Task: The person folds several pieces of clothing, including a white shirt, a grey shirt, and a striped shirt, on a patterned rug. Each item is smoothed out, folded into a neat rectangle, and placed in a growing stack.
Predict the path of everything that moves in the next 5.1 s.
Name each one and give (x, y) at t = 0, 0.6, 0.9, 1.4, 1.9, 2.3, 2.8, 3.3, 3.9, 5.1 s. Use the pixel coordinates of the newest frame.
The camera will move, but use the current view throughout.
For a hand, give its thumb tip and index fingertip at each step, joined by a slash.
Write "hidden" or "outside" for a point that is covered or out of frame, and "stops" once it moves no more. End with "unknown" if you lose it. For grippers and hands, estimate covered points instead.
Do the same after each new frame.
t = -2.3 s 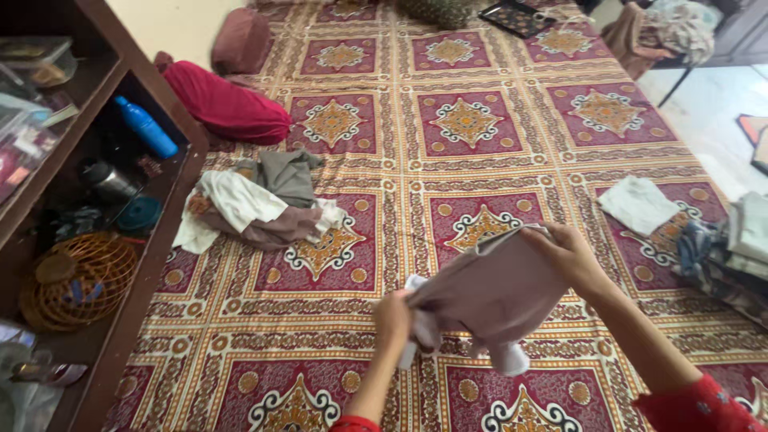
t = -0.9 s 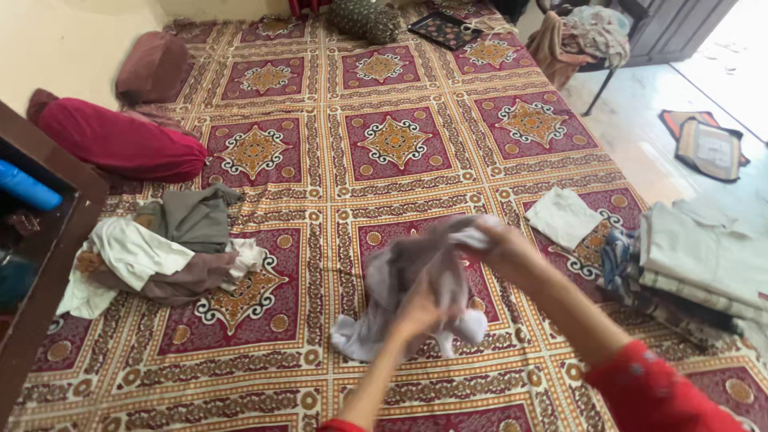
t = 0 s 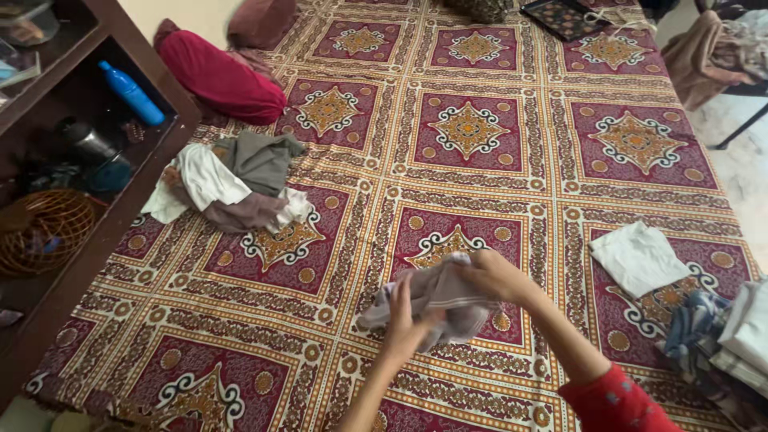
lavender-grey polo shirt: (438, 300) (424, 279) (429, 326) (440, 321) (419, 312) (404, 313) (376, 285) (428, 333) (432, 236) (439, 296)
left hand: (444, 313)/(409, 268) (416, 283)/(415, 280) (434, 302)/(424, 273) (429, 287)/(440, 298) (419, 288)/(409, 273) (388, 277)/(386, 264) (329, 257)/(332, 251) (310, 259)/(314, 260) (304, 245)/(304, 248) (322, 367)/(316, 384)
right hand: (459, 267)/(455, 273) (433, 301)/(438, 278) (441, 309)/(438, 302) (452, 305)/(456, 276) (433, 336)/(431, 276) (429, 327)/(420, 304) (468, 300)/(464, 295) (528, 280)/(529, 283) (565, 272)/(562, 273) (567, 381)/(560, 377)

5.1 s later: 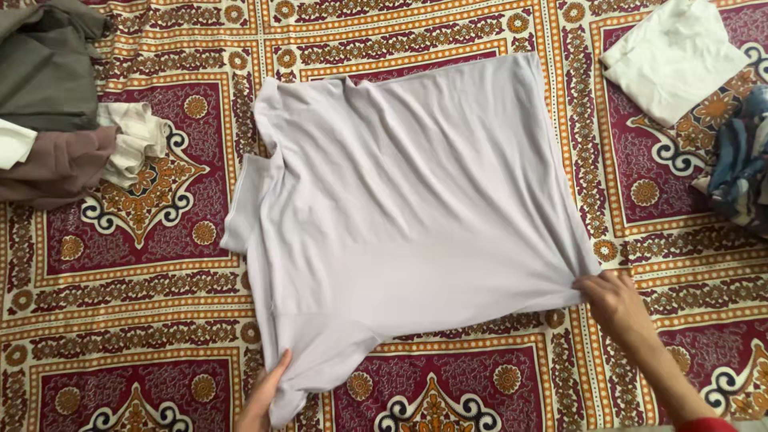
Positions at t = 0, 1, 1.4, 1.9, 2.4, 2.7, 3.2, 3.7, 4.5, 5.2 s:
lavender-grey polo shirt: (408, 216) (404, 170) (398, 173) (402, 175) (403, 178) (401, 174) (402, 174) (413, 168) (405, 168) (392, 164)
left hand: (289, 351)/(293, 358) (442, 255)/(422, 219) (477, 250)/(477, 217) (484, 252)/(476, 209) (481, 249)/(476, 207) (481, 247)/(475, 206) (478, 251)/(472, 208) (431, 248)/(429, 223) (256, 239)/(255, 230) (289, 170)/(246, 141)
right hand: (585, 286)/(576, 283) (530, 213)/(537, 181) (547, 195)/(563, 188) (525, 229)/(514, 204) (584, 225)/(588, 221) (581, 213)/(578, 204) (581, 215)/(589, 188) (535, 227)/(553, 195) (314, 274)/(292, 242) (381, 136)/(368, 121)

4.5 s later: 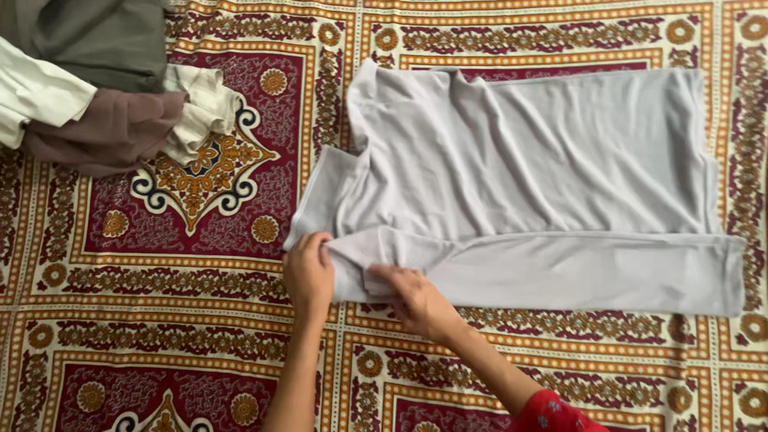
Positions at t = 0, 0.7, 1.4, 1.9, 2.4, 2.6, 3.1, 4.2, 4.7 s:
lavender-grey polo shirt: (516, 198) (499, 190) (517, 184) (499, 220) (506, 232) (508, 238) (489, 225) (474, 216) (486, 227)
left hand: (325, 249)/(326, 239) (370, 175)/(328, 136) (472, 90)/(490, 59) (429, 200)/(445, 181) (384, 230)/(378, 205) (355, 227)/(354, 193) (288, 245)/(289, 235) (352, 215)/(341, 163) (345, 207)/(349, 196)
right hand: (392, 305)/(374, 265) (492, 156)/(481, 136) (662, 103)/(669, 68) (693, 216)/(677, 207) (569, 229)/(558, 195) (456, 168)/(463, 154) (384, 192)/(373, 178) (381, 230)/(366, 190) (412, 205)/(407, 203)

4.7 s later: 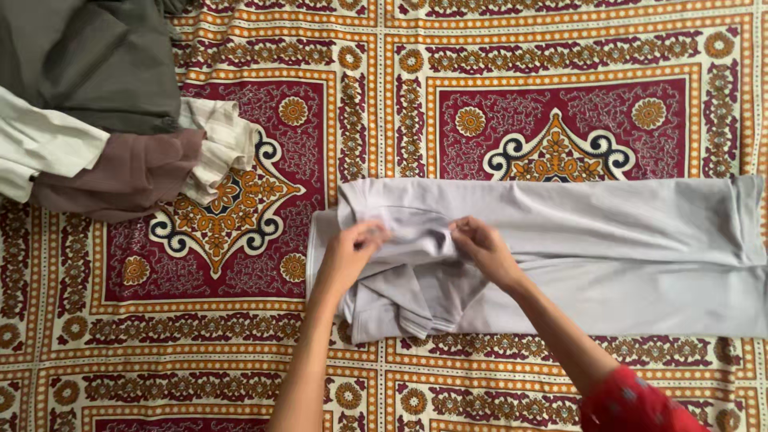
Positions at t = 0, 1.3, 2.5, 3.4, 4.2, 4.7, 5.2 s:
lavender-grey polo shirt: (540, 258) (549, 261) (542, 265) (549, 273) (551, 276) (564, 277) (564, 277)
left hand: (383, 242)/(384, 227) (373, 282)/(370, 271) (428, 303)/(427, 235) (436, 303)/(416, 249) (620, 313)/(625, 266) (625, 308)/(626, 265) (625, 307)/(628, 263)
right hand: (453, 234)/(446, 230) (474, 290)/(486, 273) (483, 253)/(477, 224) (566, 293)/(594, 258) outside outside (755, 266)/outside

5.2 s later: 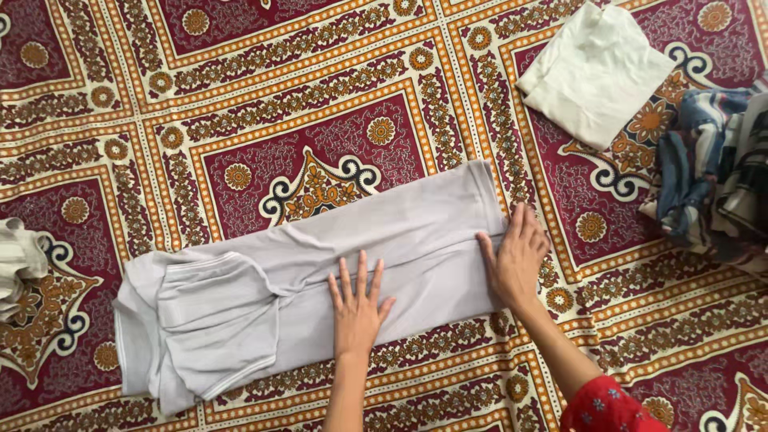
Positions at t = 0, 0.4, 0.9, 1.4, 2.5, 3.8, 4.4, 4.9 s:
lavender-grey polo shirt: (324, 286) (294, 298) (271, 292) (229, 309) (226, 390) outside (579, 359) (600, 214)
left hand: (397, 297)/(380, 257) (322, 293)/(315, 274) (258, 345)/(252, 329) (167, 399)/(164, 380) outside/(171, 399) outside outside (600, 263)/(601, 244)
right hand: (479, 230)/(524, 202) (394, 254)/(410, 223) (364, 294)/(394, 258) (217, 323)/(235, 278) outside outside outside outside

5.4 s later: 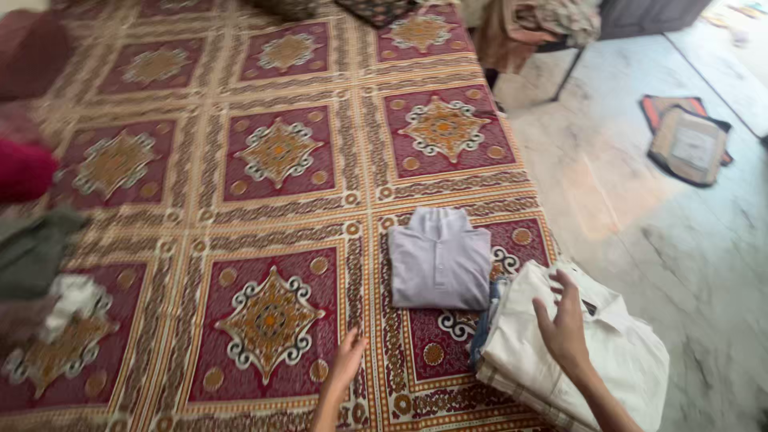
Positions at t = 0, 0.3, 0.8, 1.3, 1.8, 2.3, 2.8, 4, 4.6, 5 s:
dark grey trousers: (34, 250) (34, 250) (34, 250) (34, 250) (34, 250) (34, 250) (34, 250) (12, 211) (30, 303) outside
left hand: (366, 334)/(355, 324) (336, 383)/(330, 373) outside outside outside outside outside outside outside outside
right hand: (535, 300)/(558, 273) (480, 356)/(491, 318) outside/(371, 414) outside outside/(91, 424) (34, 406)/(20, 376) (15, 318)/(7, 295) outside outside/(18, 359) outside

